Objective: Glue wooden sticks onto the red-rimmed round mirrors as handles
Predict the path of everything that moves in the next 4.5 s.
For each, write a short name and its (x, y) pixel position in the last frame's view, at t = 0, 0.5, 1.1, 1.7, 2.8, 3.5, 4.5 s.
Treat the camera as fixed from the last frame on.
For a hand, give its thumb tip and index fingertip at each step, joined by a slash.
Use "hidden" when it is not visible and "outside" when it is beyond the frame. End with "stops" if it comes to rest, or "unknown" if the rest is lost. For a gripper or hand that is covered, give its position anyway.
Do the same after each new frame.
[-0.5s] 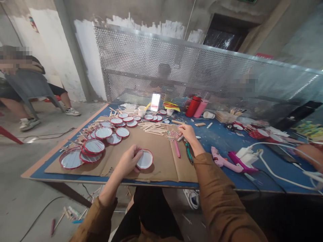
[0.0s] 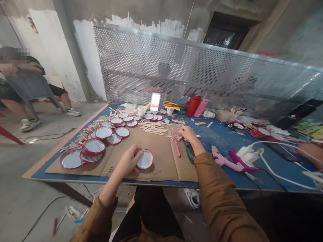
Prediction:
red-rimmed round mirror: (144, 159) (144, 158) (141, 160) (144, 162) (139, 154) (137, 152) (140, 155)
left hand: (144, 152)/(142, 152) (144, 150)/(141, 152) (141, 150)/(141, 150) (144, 154)/(142, 153) (132, 149)/(134, 149) (130, 149)/(131, 148) (139, 150)/(137, 146)
right hand: (181, 132)/(179, 134) (167, 130)/(168, 133) (141, 147)/(143, 151) (143, 144)/(147, 146) (149, 151)/(149, 155) (141, 163)/(143, 167) (142, 148)/(143, 150)

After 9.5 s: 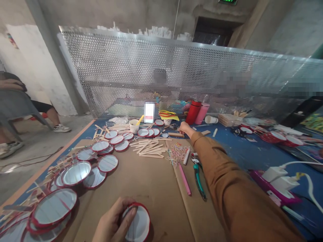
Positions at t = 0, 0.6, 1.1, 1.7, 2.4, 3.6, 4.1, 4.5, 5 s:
red-rimmed round mirror: (136, 223) (135, 225) (135, 225) (135, 225) (135, 225) (135, 226) (136, 220) (135, 206) (136, 208)
left hand: (136, 208)/(136, 209) (137, 209)/(136, 209) (136, 209)/(135, 210) (137, 209)/(137, 211) (137, 208)/(137, 211) (137, 212)/(136, 208) (137, 203)/(136, 204) (133, 195)/(133, 192) (135, 197)/(135, 195)
right hand: (177, 132)/(179, 131) (185, 139)/(187, 138) (184, 139)/(184, 139) (183, 131)/(184, 133) (172, 133)/(174, 135) unknown

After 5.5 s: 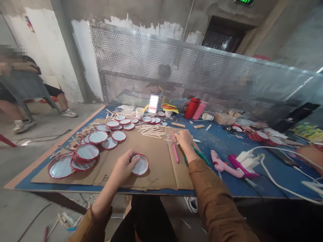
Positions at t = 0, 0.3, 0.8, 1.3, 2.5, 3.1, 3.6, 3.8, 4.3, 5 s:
red-rimmed round mirror: (140, 165) (140, 165) (139, 165) (139, 166) (134, 158) (135, 158) (136, 159) (136, 160) stops
left hand: (140, 156)/(139, 158) (139, 156)/(139, 158) (139, 156)/(140, 153) (139, 157)/(140, 157) (130, 151)/(130, 151) (130, 152)/(131, 152) (132, 152)/(130, 152) (132, 152)/(132, 152) (132, 153)/(134, 150) (134, 154)/(137, 152)
right hand: (176, 134)/(176, 136) (180, 131)/(178, 133) (149, 143)/(149, 145) (141, 152)/(141, 155) (139, 165)/(137, 165) (142, 157)/(140, 157) (143, 154)/(142, 153) (143, 153)/(143, 153) (141, 164)/(141, 165) (140, 166)/(136, 163)

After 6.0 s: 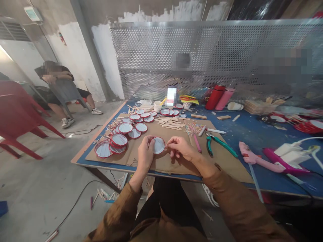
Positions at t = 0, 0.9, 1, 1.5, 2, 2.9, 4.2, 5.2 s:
red-rimmed round mirror: (157, 145) (157, 146) (156, 145) (155, 145) (155, 145) (159, 150) (160, 155) (158, 153)
left hand: (153, 140)/(154, 138) (152, 140)/(152, 139) (151, 140)/(151, 139) (149, 140)/(149, 139) (149, 140)/(148, 139) (158, 142)/(157, 139) (161, 145)/(161, 141) (158, 142)/(159, 144)
right hand: (166, 146)/(168, 146) (160, 153)/(163, 153) (160, 150)/(162, 148) (161, 151)/(161, 152) (162, 149)/(163, 153) (194, 125)/(192, 127) (165, 141)/(165, 144) (166, 141)/(166, 144)

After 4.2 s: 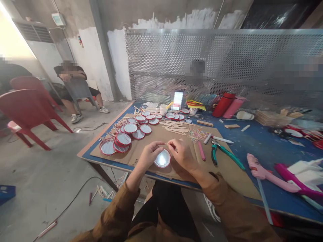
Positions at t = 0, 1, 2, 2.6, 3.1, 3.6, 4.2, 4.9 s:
red-rimmed round mirror: (162, 158) (161, 156) (162, 161) (160, 155) (159, 153) (158, 152) stops
left hand: (164, 148)/(165, 144) (161, 144)/(162, 146) (166, 150)/(164, 153) (159, 145)/(158, 148) (155, 144)/(155, 146) stops
right hand: (169, 144)/(168, 148) (169, 145)/(169, 147) (170, 146)/(170, 148) (167, 148)/(168, 151) (166, 155)/(167, 158) (163, 155)/(166, 157) (164, 152)/(167, 155) (165, 156)/(165, 157)

